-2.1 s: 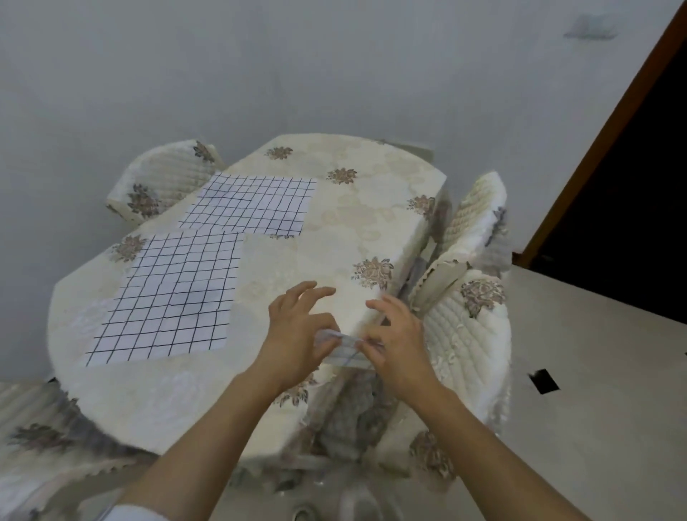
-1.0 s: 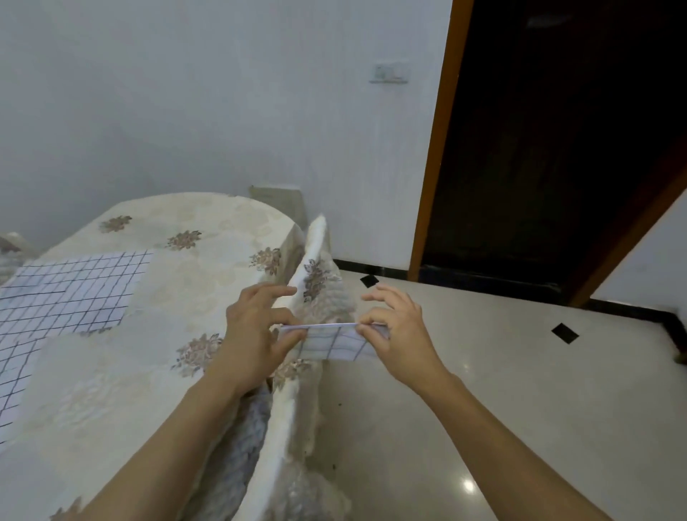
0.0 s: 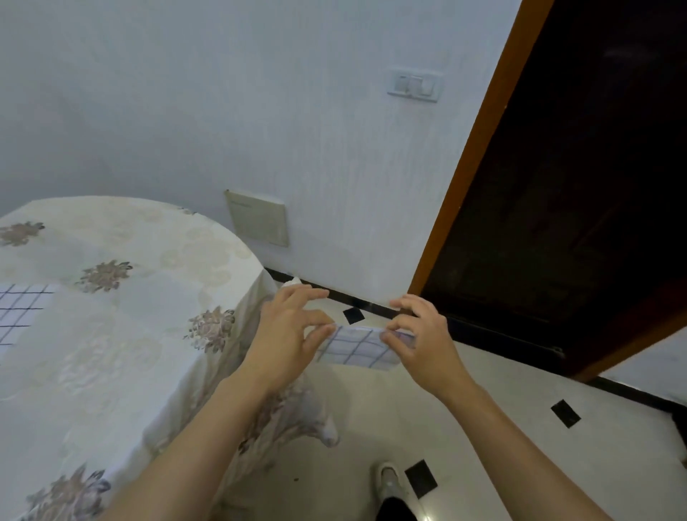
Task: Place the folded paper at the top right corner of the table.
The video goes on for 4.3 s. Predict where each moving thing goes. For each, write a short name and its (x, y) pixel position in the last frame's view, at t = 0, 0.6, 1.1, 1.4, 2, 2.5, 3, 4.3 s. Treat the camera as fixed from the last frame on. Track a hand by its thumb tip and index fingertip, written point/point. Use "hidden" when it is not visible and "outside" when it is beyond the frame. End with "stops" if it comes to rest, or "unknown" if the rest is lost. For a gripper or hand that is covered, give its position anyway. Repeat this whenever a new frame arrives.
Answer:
small folded grid paper: (359, 347) (348, 248) (286, 204) (259, 209) (211, 213) (155, 252) (128, 302) (73, 338)
left hand: (332, 323)/(332, 331) (340, 225)/(337, 236) (272, 187)/(270, 191) (238, 191)/(240, 192) (185, 191)/(188, 190) (115, 240)/(118, 237) (63, 300)/(73, 303) (36, 355)/(25, 368)
right hand: (382, 332)/(380, 332) (351, 235)/(354, 237) (290, 190)/(291, 189) (259, 194)/(262, 193) (205, 201)/(207, 202) (148, 237)/(153, 236) (115, 282)/(126, 281) (93, 294)/(82, 297)

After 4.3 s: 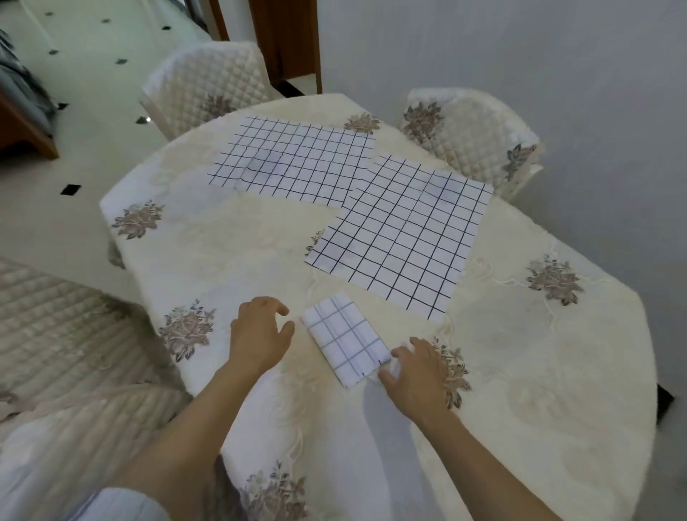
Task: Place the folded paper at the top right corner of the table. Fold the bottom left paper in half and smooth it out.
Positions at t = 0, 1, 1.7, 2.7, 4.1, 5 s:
left hand: (290, 320)/(285, 311) (258, 474)/(254, 454) outside outside outside (47, 46)/(48, 43)
right hand: (381, 367)/(391, 352) outside/(410, 480) outside outside outside (48, 74)/(67, 69)

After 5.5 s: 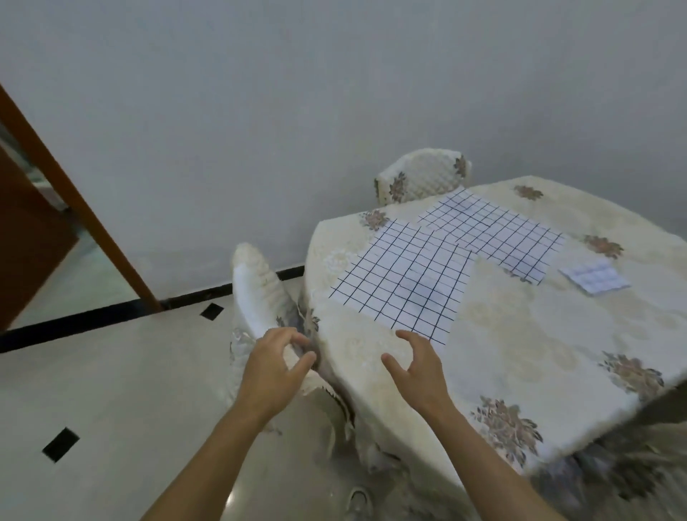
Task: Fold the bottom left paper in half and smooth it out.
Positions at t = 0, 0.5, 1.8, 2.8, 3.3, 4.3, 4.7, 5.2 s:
white grid paper sheet: (406, 278) (406, 278) (406, 279) (409, 271) (404, 278) (392, 309) (388, 301) (393, 296)
left hand: (312, 356)/(310, 348) (352, 304)/(344, 295) (368, 315)/(370, 305) (362, 296)/(364, 290) (340, 291)/(342, 286) (313, 316)/(314, 312) (328, 270)/(323, 269) (347, 245)/(348, 244)
right hand: (385, 355)/(396, 333) (398, 319)/(413, 308) (394, 334)/(404, 326) (415, 327)/(413, 323) (413, 337)/(411, 333) (430, 370)/(429, 371) (435, 320)/(434, 323) (447, 292)/(447, 295)

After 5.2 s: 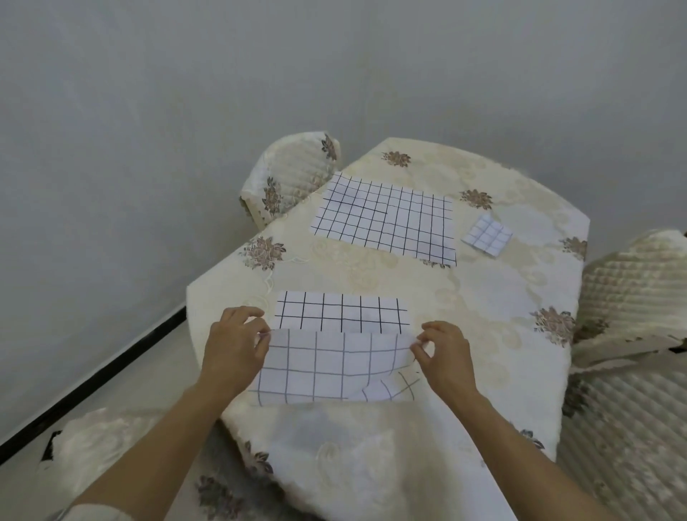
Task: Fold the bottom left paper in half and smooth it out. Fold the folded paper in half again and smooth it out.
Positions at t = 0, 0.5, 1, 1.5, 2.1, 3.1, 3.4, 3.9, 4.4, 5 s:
white grid paper sheet: (338, 357) (345, 325) (344, 328) (343, 332) (342, 332) (343, 332) (343, 332) (343, 334) stops
left hand: (263, 339)/(265, 339) (282, 284)/(282, 282) (295, 305)/(295, 287) (331, 379)/(319, 341) (277, 375)/(264, 346) (290, 375)/(286, 343) (339, 375)/(339, 338) (356, 375)/(354, 365) (359, 391)/(369, 363) (353, 381)/(350, 386)
right hand: (415, 348)/(418, 353) (412, 295)/(415, 295) (398, 309)/(405, 294) (338, 374)/(343, 338) (385, 375)/(396, 343) (398, 377)/(407, 348) (397, 385)/(411, 350) (393, 387)/(410, 349) (394, 385)/(409, 349) (406, 379)/(402, 371)

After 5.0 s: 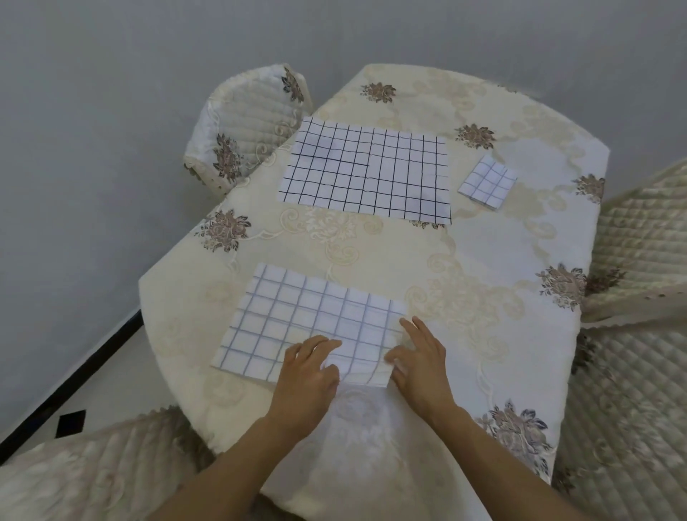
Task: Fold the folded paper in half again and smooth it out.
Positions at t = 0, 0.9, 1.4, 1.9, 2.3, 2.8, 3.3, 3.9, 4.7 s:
white grid paper sheet: (311, 328) (279, 376) (280, 377) (304, 408) (303, 404) (299, 362) (294, 355) stops
left hand: (331, 381)/(327, 389) (256, 449)/(261, 453) (243, 439)/(240, 443) (258, 448)/(257, 424) (248, 428)/(246, 429) (248, 418)/(244, 422) (248, 409)/(245, 418) (246, 396)/(247, 411) (251, 404)/(247, 384)
right hand: (393, 369)/(388, 362) (351, 446)/(347, 426) (365, 428)/(359, 419) (373, 454)/(367, 443) (364, 425)/(359, 421) (350, 354)/(350, 343) (346, 383)/(351, 371) (356, 367)/(368, 379) (326, 379)/(325, 353)

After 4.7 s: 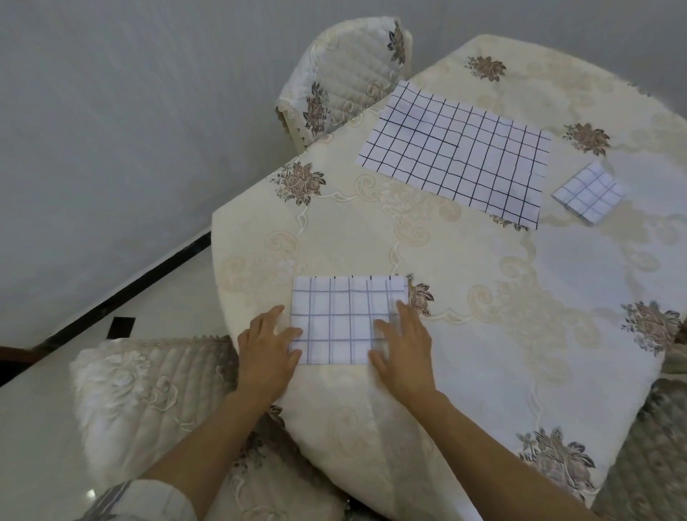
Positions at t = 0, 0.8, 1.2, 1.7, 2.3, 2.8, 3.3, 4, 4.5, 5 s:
white grid paper sheet: (349, 320) (350, 320) (351, 320) (350, 319) (349, 319) (372, 335) (391, 352) (391, 368) (389, 371) (395, 349)
left hand: (297, 356)/(296, 336) (295, 365)/(291, 333) (294, 372)/(289, 347) (288, 375)/(284, 356) (296, 363)/(295, 352) (372, 400)/(367, 388) (355, 418)/(362, 394) (333, 405)/(336, 396) (337, 392)/(355, 363) (349, 363)/(348, 353)
right hand: (373, 352)/(378, 327) (395, 352)/(408, 320) (410, 352)/(406, 322) (374, 358)/(386, 332) (373, 358)/(385, 328) (387, 377)/(385, 368) (412, 383)/(405, 380) (422, 399)/(421, 396) (420, 399)/(424, 388) (427, 397)/(431, 398)

